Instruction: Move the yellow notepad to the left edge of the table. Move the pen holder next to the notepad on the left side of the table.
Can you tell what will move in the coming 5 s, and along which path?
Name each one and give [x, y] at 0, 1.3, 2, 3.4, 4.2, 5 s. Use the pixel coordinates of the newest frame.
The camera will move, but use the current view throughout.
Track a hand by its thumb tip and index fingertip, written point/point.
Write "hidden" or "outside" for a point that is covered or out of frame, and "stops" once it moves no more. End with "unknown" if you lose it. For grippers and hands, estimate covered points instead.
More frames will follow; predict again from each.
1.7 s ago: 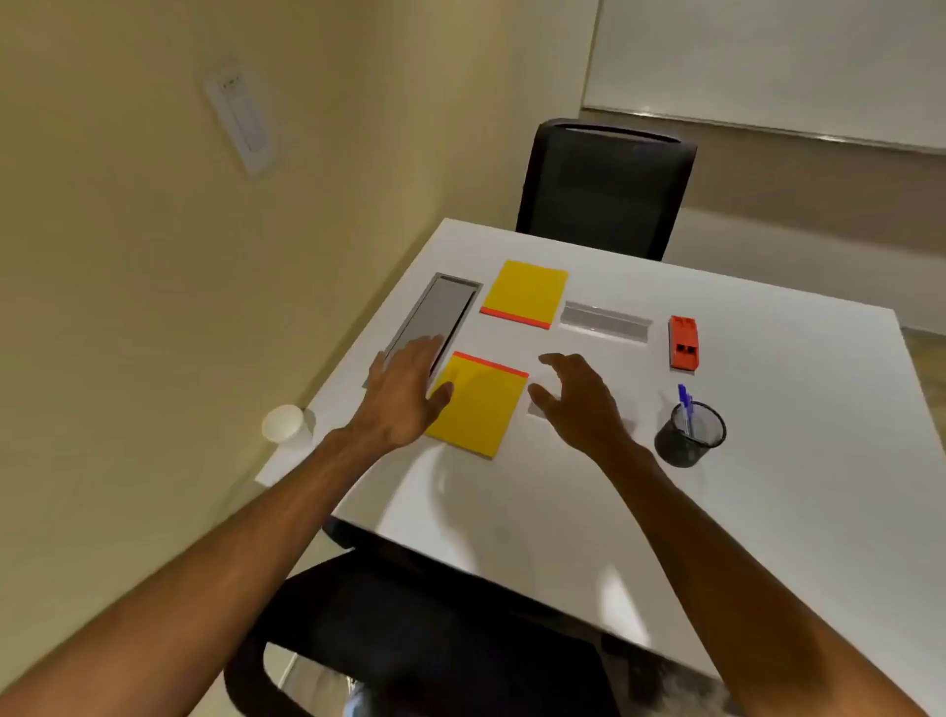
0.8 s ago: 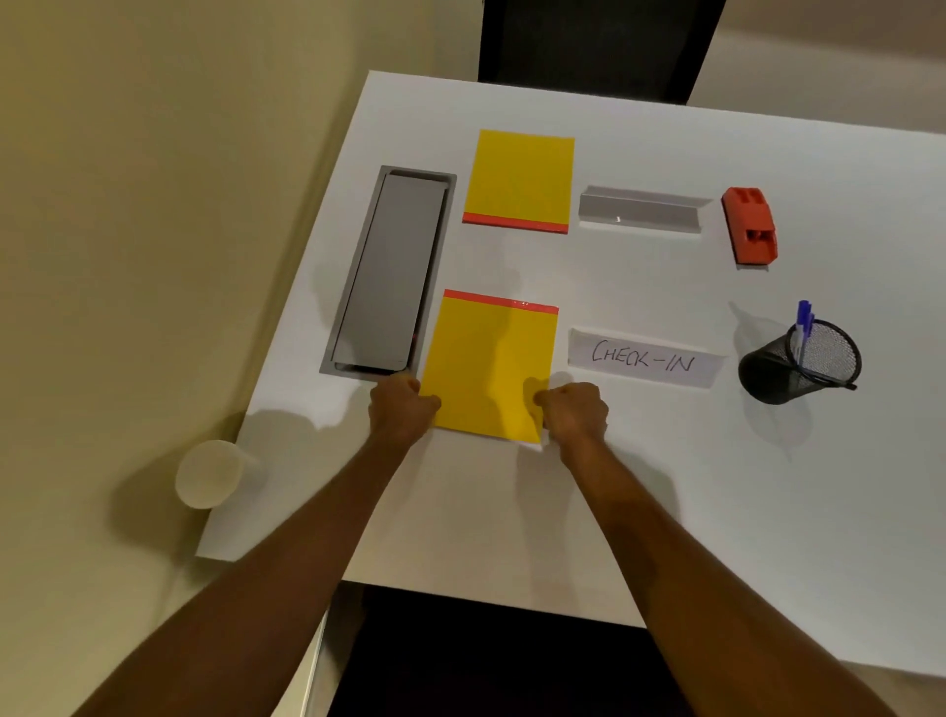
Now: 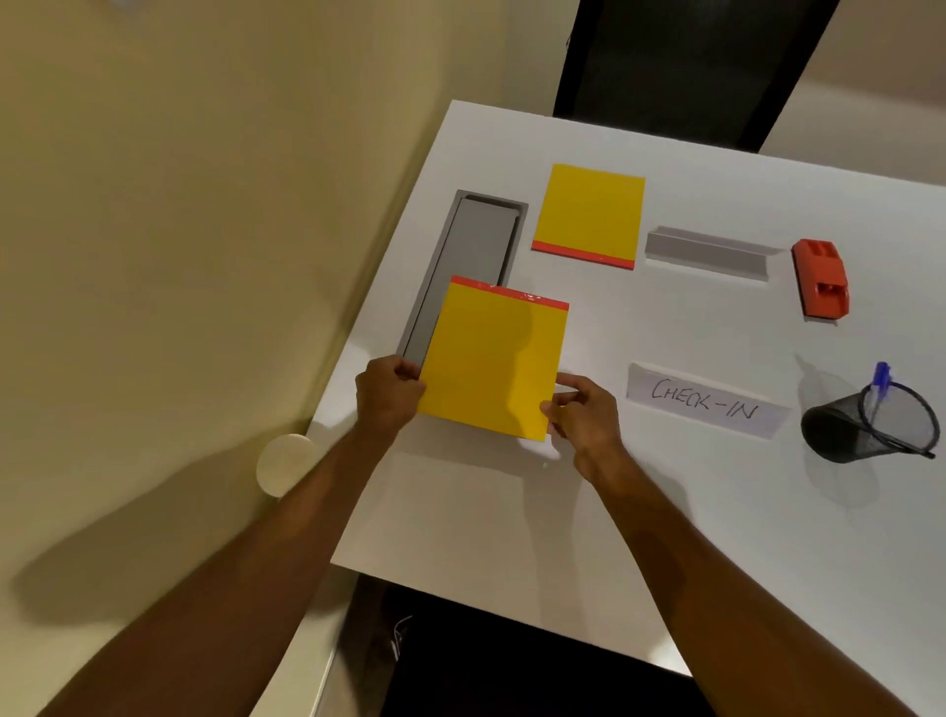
yellow notepad with red binding: [492, 358] [396, 360] stops
black mesh pen holder with pens: [866, 423] [866, 423] [866, 423] [868, 419] [840, 403] [510, 317]
left hand: [420, 387]/[420, 375] [408, 412]/[374, 359] [456, 394]/[428, 342] [698, 508]/[678, 445] [801, 495]/[761, 387] [540, 361]/[490, 303]
right hand: [547, 411]/[550, 381] [446, 404]/[442, 391] [487, 392]/[500, 370] [822, 427]/[900, 436] [801, 436]/[879, 402] [576, 367]/[603, 324]

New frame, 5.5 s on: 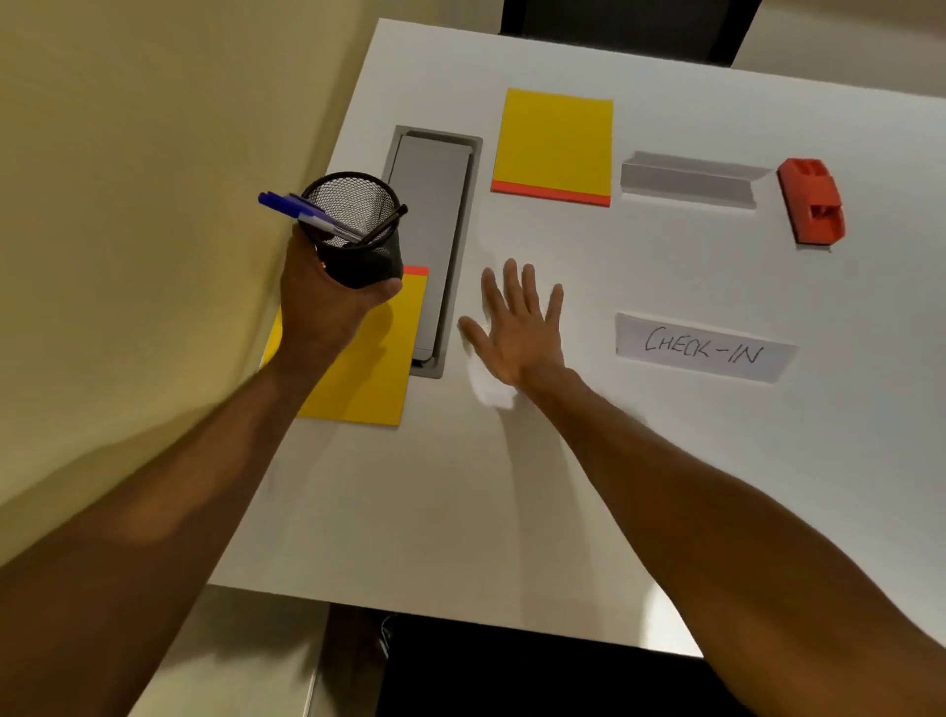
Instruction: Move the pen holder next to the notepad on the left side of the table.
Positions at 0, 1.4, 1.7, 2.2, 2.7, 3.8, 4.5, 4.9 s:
black mesh pen holder with pens: [353, 229] [322, 196] stops
left hand: [395, 282]/[325, 220] [365, 232]/[283, 200] [364, 265]/[275, 243] [445, 360]/[404, 283] outside/[882, 501] unknown
right hand: [465, 318]/[492, 271] [466, 319]/[493, 270] [463, 320]/[495, 270] [501, 397]/[528, 335] outside unknown

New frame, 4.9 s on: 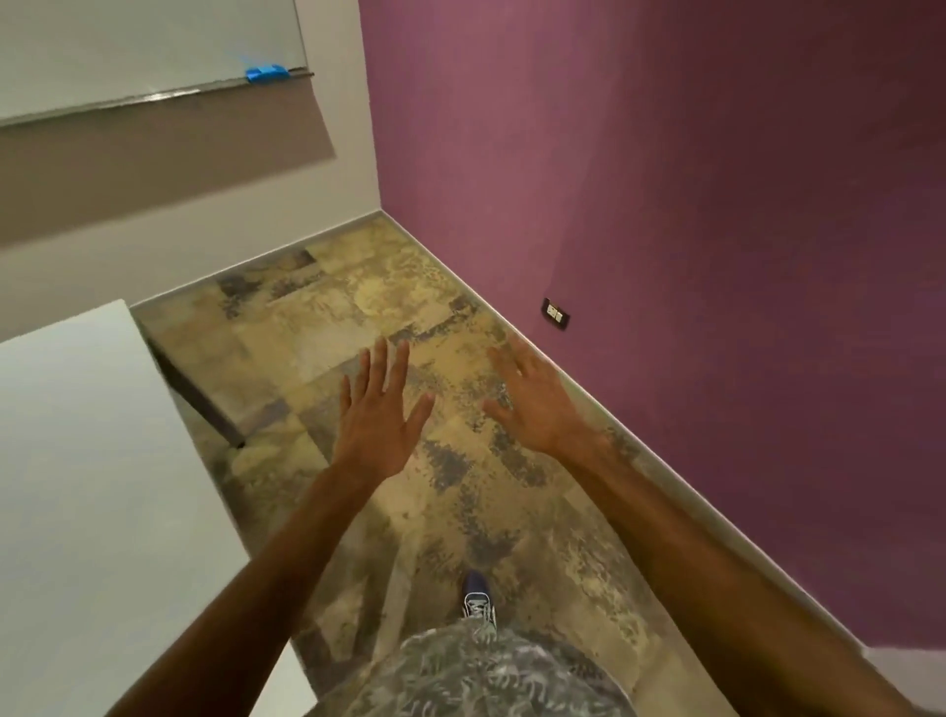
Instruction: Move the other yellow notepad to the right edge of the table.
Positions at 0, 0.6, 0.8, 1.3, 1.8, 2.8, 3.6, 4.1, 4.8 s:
left hand: [427, 391]/[397, 342] [324, 262]/[293, 248] [272, 218]/[243, 211] [176, 164]/[147, 165] [83, 121]/[50, 126] outside outside outside outside
right hand: [483, 398]/[496, 344] [364, 262]/[356, 227] [309, 221]/[299, 190] [212, 160]/[192, 135] [115, 116]/[90, 104] outside outside outside outside

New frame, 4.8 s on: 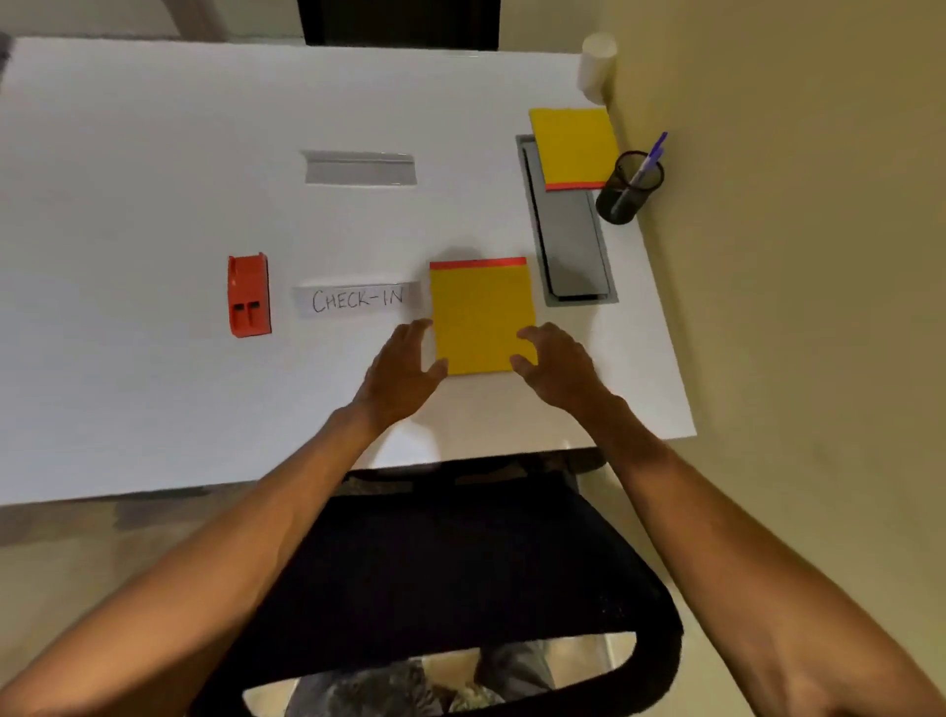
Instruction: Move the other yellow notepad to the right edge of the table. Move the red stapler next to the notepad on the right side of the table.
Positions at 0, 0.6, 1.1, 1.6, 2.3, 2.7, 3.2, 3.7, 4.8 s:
yellow notepad with red binding: [482, 315] [487, 313] [485, 314] [563, 322] [620, 365] stops
left hand: [447, 360]/[428, 320] [464, 350]/[452, 357] [440, 362]/[439, 350] [508, 372]/[516, 357] [584, 409]/[584, 403] [586, 413]/[589, 406] [587, 407]/[591, 402] [567, 367]/[537, 343] [287, 361]/[239, 337]
right hand: [514, 358]/[521, 336] [534, 345]/[540, 340] [539, 339]/[541, 335] [619, 355]/[623, 343] [679, 393]/[675, 392] [680, 397]/[674, 393] [683, 397]/[678, 394] [625, 366]/[631, 347] [319, 393]/[320, 348]

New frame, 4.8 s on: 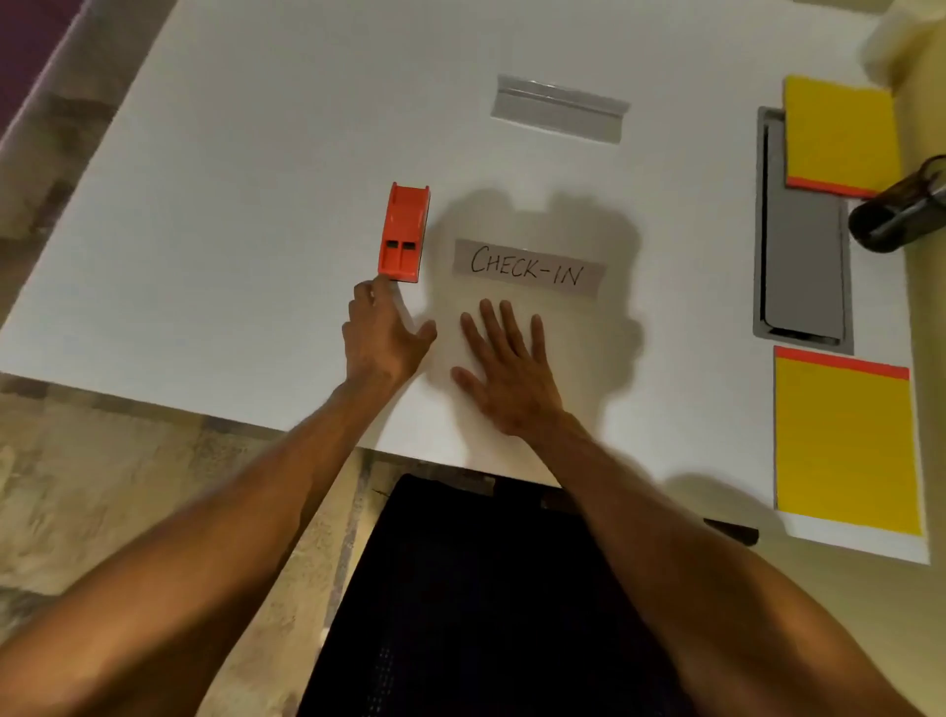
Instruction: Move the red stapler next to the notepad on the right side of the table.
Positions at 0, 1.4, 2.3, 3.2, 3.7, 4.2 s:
red stapler: [404, 232] [606, 288] [904, 316] [899, 304] [914, 311] [914, 311]
left hand: [434, 321]/[390, 278] [585, 339]/[579, 274] [765, 331]/[740, 283] [760, 337]/[739, 283] [805, 330]/[775, 266] [683, 392]/[621, 283]
right hand: [458, 367]/[471, 315] [623, 295]/[608, 299] [885, 309]/[926, 305] [886, 298]/[927, 295] outside/[937, 321] [749, 389]/[760, 310]

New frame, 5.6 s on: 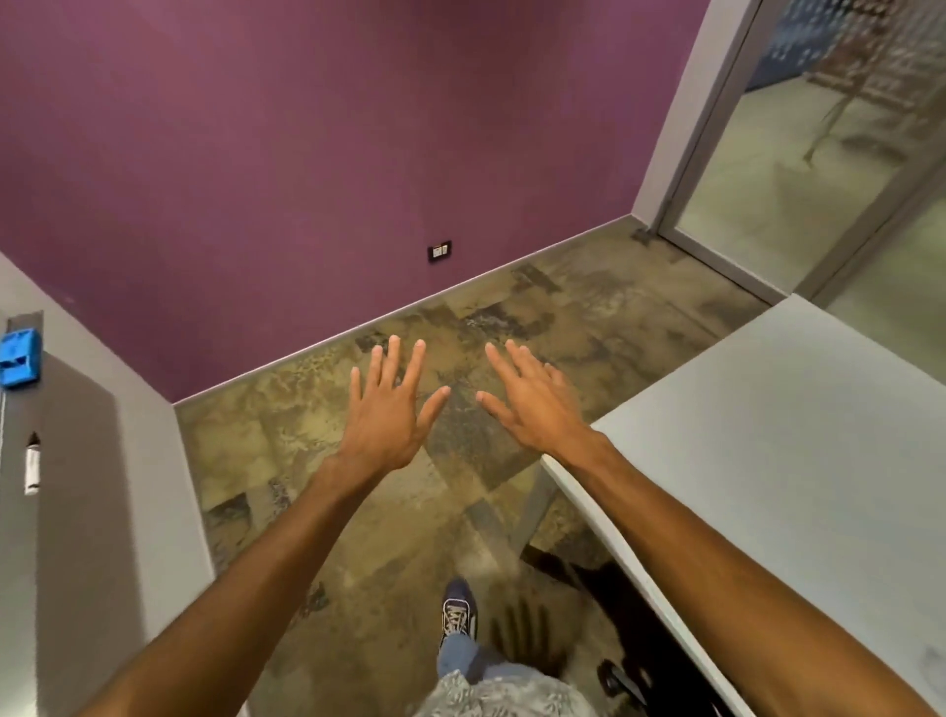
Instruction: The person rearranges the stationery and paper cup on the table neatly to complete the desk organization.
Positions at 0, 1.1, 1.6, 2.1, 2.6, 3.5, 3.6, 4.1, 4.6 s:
left hand: [444, 388]/[417, 340] [533, 175]/[532, 155] [631, 142]/[636, 126] [746, 125]/[756, 113] [844, 121]/[863, 113] outside outside outside outside
right hand: [481, 391]/[494, 344] [558, 191]/[579, 177] [647, 171]/[674, 157] [757, 144]/[787, 136] [852, 145]/[885, 145] outside outside outside outside

